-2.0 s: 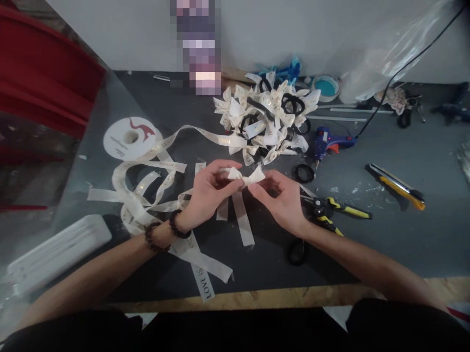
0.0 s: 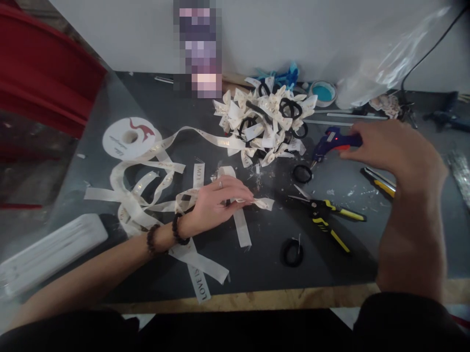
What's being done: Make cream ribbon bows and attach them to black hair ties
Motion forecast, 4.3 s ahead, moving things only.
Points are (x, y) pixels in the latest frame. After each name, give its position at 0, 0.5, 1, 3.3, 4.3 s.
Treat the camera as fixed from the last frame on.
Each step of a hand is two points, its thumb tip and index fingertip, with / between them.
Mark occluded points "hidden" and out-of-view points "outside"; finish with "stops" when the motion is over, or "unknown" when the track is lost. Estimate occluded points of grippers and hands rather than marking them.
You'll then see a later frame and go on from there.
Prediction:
cream ribbon bow: (254, 202) (257, 212) stops
blue hot glue gun: (333, 143) (327, 138) (299, 154) (285, 163) (280, 166)
left hand: (251, 202)/(254, 201) (253, 209)/(255, 211) (246, 213)/(250, 218) (245, 224)/(248, 226) (237, 223)/(236, 226)
right hand: (337, 150)/(346, 140) (331, 146)/(338, 129) (306, 164)/(319, 159) (294, 172)/(299, 163) (291, 177)/(296, 171)

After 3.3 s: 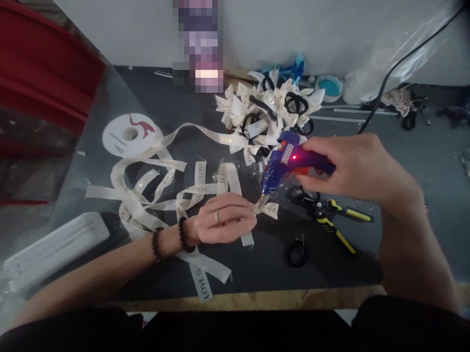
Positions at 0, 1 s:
left hand: (248, 225)/(251, 227) (240, 223)/(239, 226)

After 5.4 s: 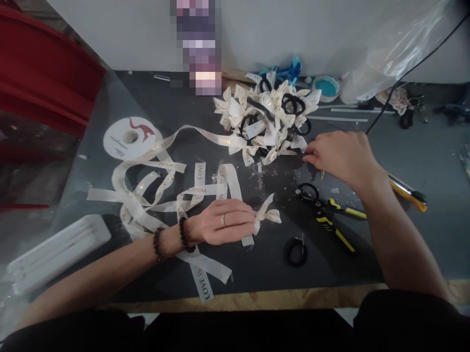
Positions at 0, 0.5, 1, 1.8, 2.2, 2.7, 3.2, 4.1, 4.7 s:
cream ribbon bow: (263, 214) (262, 214) (263, 214) (265, 218) (265, 220) (260, 217) (254, 218) stops
finished cream bow on black hair tie: hidden hidden (286, 151) (276, 161) (284, 196) (250, 184) (248, 194) (245, 186) (248, 190)
left hand: (249, 232)/(252, 233) (250, 231)/(253, 232) (249, 232)/(253, 234) (252, 235)/(253, 235) (256, 239)/(253, 241) (253, 211)/(265, 206) (248, 186)/(245, 176) (238, 174)/(240, 170) (242, 180)/(246, 176)
right hand: (307, 154)/(309, 156) (307, 157)/(310, 163) (301, 157)/(302, 160) (294, 204)/(301, 209) (305, 173)/(310, 176) (275, 171)/(277, 172) (258, 172)/(263, 177) (275, 155)/(280, 163) (252, 178)/(243, 159)

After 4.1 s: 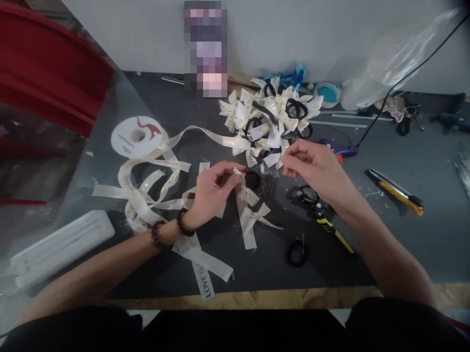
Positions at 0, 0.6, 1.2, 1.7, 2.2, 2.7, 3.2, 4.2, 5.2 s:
cream ribbon bow: (256, 217) (256, 217) (256, 217) (256, 217) (256, 217) (256, 217) (256, 217) (255, 197) (263, 206)
finished cream bow on black hair tie: (248, 186) (251, 190) (251, 191) (251, 188) (267, 177) (272, 147) stops
left hand: (242, 174)/(244, 170) (246, 180)/(249, 176) (249, 181)/(249, 184) (239, 176)/(241, 175) (236, 181)/(236, 162) (250, 210)/(260, 200) (253, 202)/(263, 197) (250, 195)/(249, 198) (248, 200)/(255, 208)
right hand: (279, 156)/(284, 164) (256, 178)/(248, 159) (260, 175)/(257, 181) (242, 197)/(248, 185) (266, 184)/(279, 186) (284, 150)/(285, 114) (289, 148)/(277, 147) (267, 196)/(272, 199) (310, 187)/(312, 186)

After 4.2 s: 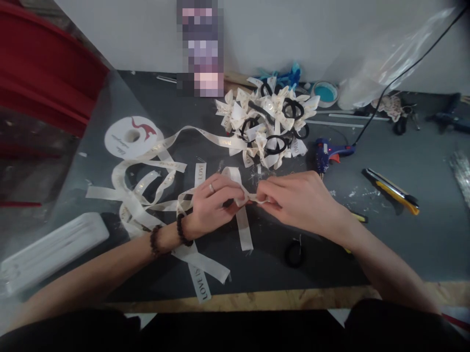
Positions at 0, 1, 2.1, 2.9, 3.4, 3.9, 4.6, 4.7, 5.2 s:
cream ribbon bow: (251, 198) (259, 208) stops
black hair tie: (308, 193) (308, 193) (279, 181) (257, 186) stops
left hand: (246, 196)/(245, 199) (244, 202)/(251, 210) (244, 203)/(251, 209) (241, 200)/(251, 208) (240, 198)/(249, 206) (248, 202)/(249, 206) (254, 207)/(249, 204) stops
right hand: (264, 197)/(268, 200) (307, 187)/(308, 186) (271, 194)/(271, 186) (259, 200)/(256, 197) (260, 197)/(253, 200) (261, 198)/(255, 201) stops

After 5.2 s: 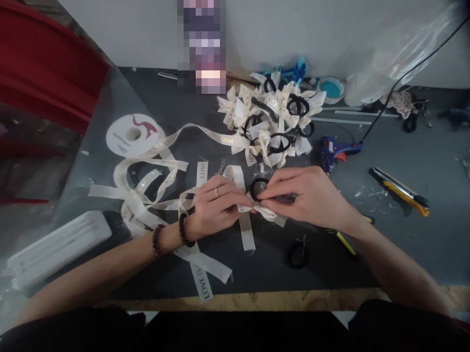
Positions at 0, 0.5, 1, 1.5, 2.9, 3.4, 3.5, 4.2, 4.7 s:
cream ribbon bow: (262, 209) (261, 212) (263, 211) (262, 211) (263, 203) (270, 200) (275, 194) (275, 174) (275, 174)
black hair tie: (259, 189) (259, 192) (261, 190) (261, 190) (257, 188) (260, 187) (269, 182) (277, 160) (275, 162)
left hand: (256, 207)/(251, 204) (253, 204)/(251, 206) (252, 204)/(251, 206) (252, 203)/(250, 206) (247, 192)/(251, 192) (248, 195)/(250, 200) (247, 192)/(249, 195) (247, 192)/(236, 201) (220, 162)/(211, 141)
right hand: (266, 199)/(258, 204) (264, 201)/(258, 206) (266, 198)/(260, 203) (266, 199)/(259, 203) (264, 199)/(262, 201) (271, 194)/(268, 197) (275, 188)/(273, 191) (282, 171)/(283, 174) (279, 172)/(281, 176)

